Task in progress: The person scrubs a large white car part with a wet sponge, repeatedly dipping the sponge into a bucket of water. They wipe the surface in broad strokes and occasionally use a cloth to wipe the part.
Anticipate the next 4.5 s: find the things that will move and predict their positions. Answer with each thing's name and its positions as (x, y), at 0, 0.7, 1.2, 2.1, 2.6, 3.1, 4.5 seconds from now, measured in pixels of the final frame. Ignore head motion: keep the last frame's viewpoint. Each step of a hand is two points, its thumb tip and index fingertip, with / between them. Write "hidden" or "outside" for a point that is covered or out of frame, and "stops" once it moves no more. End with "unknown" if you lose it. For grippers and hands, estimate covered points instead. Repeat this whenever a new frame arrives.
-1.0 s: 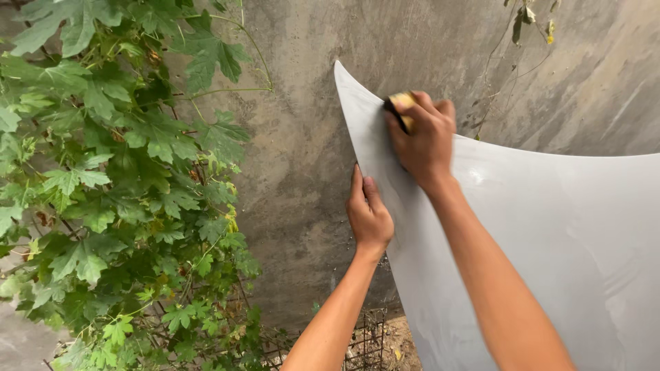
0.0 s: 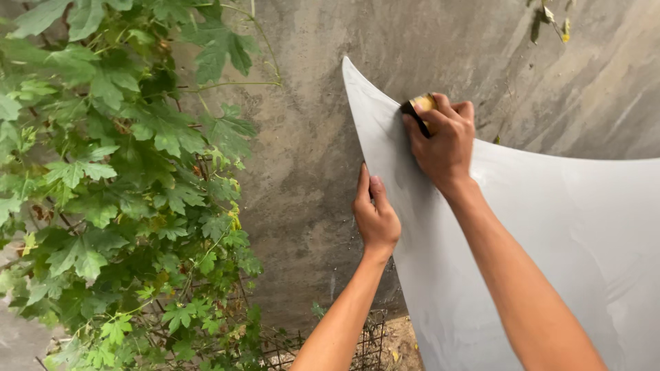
yellow and black sponge: (419, 112) (583, 193) (420, 179) outside hidden hidden (604, 178)
left hand: (376, 177)/(371, 159) (363, 176)/(356, 157) (349, 175)/(349, 157) (334, 174)/(328, 181) (385, 269)/(369, 255) (396, 280)/(387, 266) (387, 290)/(383, 285)
right hand: (404, 116)/(411, 106) (564, 186)/(581, 185) (417, 197)/(427, 181) outside outside unknown

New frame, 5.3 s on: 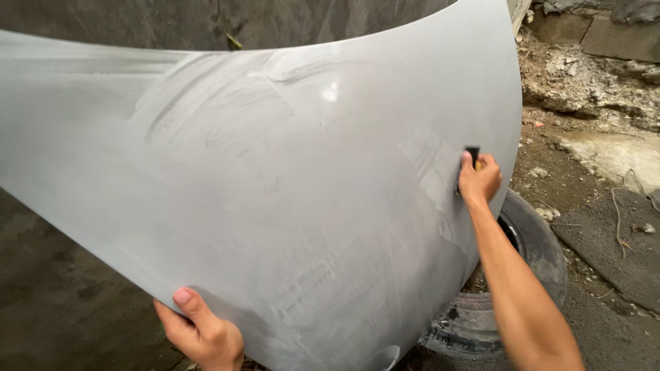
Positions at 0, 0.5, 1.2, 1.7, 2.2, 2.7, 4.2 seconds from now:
yellow and black sponge: (472, 161) (383, 147) (298, 113) (474, 271) (365, 225) (409, 161) (222, 197)
left hand: (177, 290)/(188, 279) (179, 282)/(198, 283) (182, 279)/(199, 277) (167, 286)/(172, 272) (162, 286)/(177, 277) (181, 279)/(192, 268) (207, 284)/(222, 280)
right hand: (462, 146)/(471, 153) (371, 154)/(384, 143) (302, 127)/(309, 117) (467, 250)/(475, 258) (362, 237)/(374, 224) (399, 163)/(409, 163) (229, 225)/(230, 215)

